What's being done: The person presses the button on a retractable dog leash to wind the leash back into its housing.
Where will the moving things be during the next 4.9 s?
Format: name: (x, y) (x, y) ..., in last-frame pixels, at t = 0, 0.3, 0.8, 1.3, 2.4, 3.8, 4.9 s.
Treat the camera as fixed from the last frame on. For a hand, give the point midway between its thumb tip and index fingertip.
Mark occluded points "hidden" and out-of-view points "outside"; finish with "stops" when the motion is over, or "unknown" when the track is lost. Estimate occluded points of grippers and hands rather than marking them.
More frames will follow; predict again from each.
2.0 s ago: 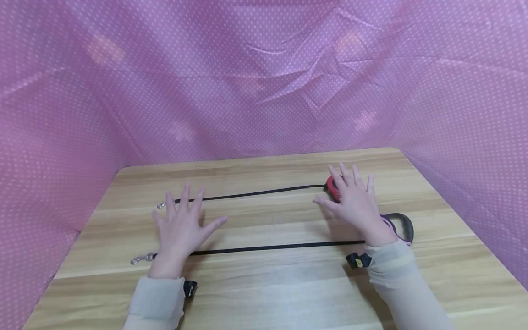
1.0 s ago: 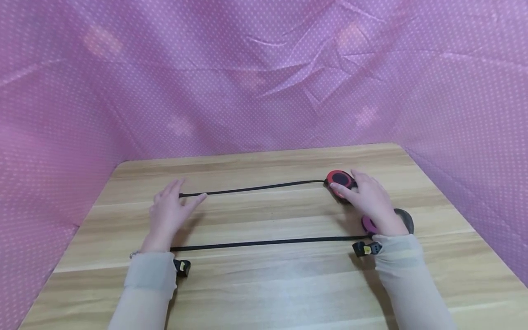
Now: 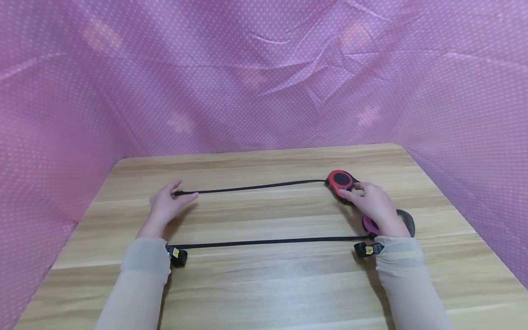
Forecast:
red retractable dog leash: (344, 184) (343, 185) (344, 185) (344, 185) (345, 183) (350, 178) (355, 177)
left hand: (185, 184) (183, 188) (177, 195) (173, 201) (173, 212) (167, 186) (165, 185)
right hand: (343, 187) (343, 190) (339, 201) (340, 199) (341, 198) (346, 192) (351, 191)

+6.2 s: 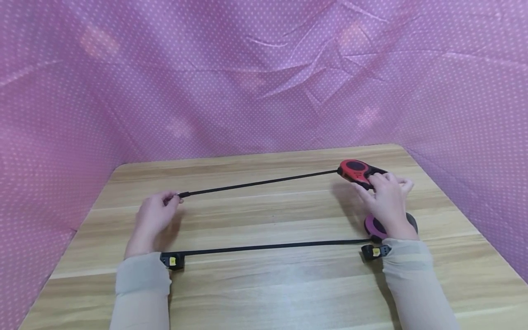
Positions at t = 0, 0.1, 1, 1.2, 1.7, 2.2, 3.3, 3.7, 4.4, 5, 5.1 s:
red retractable dog leash: (360, 174) (358, 174) (348, 177) (346, 178) (345, 179) (344, 180) (340, 182) (339, 183) (336, 184) stops
left hand: (177, 196) (175, 194) (170, 190) (173, 190) (176, 191) (180, 192) (186, 193) (189, 194) (194, 194) stops
right hand: (356, 186) (354, 186) (346, 190) (344, 190) (343, 192) (343, 193) (340, 193) (339, 193) (337, 194) stops

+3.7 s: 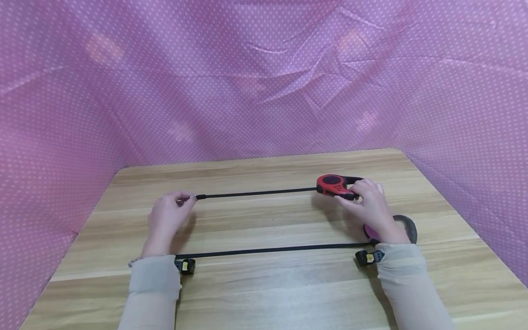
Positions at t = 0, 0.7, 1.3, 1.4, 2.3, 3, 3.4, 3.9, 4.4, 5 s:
red retractable dog leash: (337, 186) (335, 187) (332, 187) (331, 187) (327, 190) (325, 191) (323, 191) (321, 192) stops
left hand: (190, 196) (195, 197) (198, 197) (198, 197) (202, 199) (205, 200) (207, 199) (210, 200) stops
right hand: (338, 196) (336, 198) (334, 199) (334, 200) (328, 202) (327, 204) (326, 205) stops

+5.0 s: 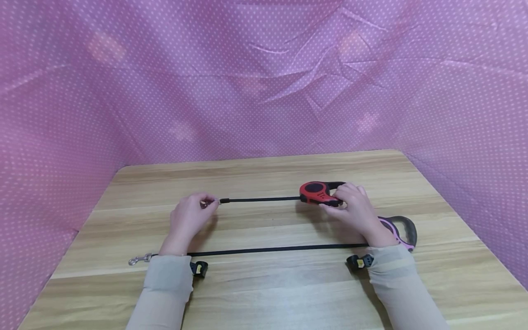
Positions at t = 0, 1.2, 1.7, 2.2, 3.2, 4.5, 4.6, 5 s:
red retractable dog leash: (319, 192) (316, 195) (315, 195) (314, 196) (310, 198) (307, 199) stops
left hand: (214, 199) (217, 200) (218, 200) (220, 201) (225, 203) (232, 205) (234, 206) (238, 209)
right hand: (323, 205) (319, 207) (318, 208) (317, 209) (314, 212) (310, 213) stops

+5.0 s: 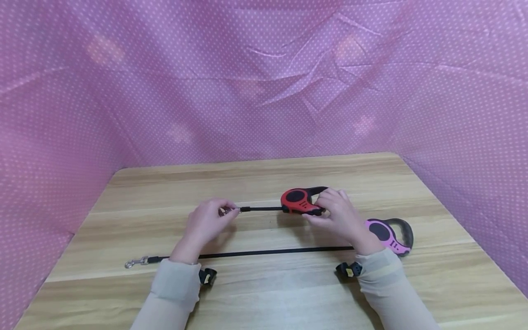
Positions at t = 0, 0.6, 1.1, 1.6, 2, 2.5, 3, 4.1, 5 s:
red retractable dog leash: (301, 201) (299, 201) (297, 201) (295, 203) (294, 204) (294, 203) (293, 205) (290, 206) (288, 214)
left hand: (235, 209) (242, 213) (245, 213) (248, 217) (249, 217) (248, 218) (249, 220) (251, 223) (248, 227)
right hand: (306, 216) (304, 216) (303, 216) (302, 218) (301, 218) (301, 218) (300, 220) (296, 220) (292, 227)

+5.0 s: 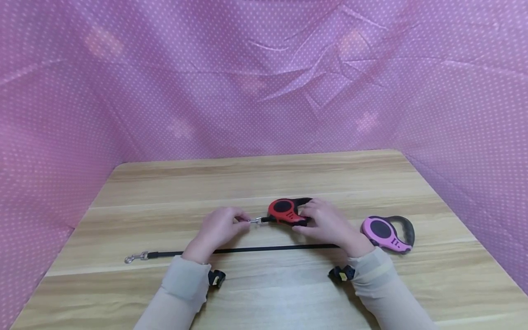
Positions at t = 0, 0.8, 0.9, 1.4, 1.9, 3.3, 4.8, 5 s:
left hand: (247, 224) (242, 220) (242, 219) (239, 211) (225, 211) (175, 249) (151, 256) (152, 252)
right hand: (292, 224) (296, 225) (297, 223) (301, 214) (312, 212) (360, 228) (385, 247) (386, 247)

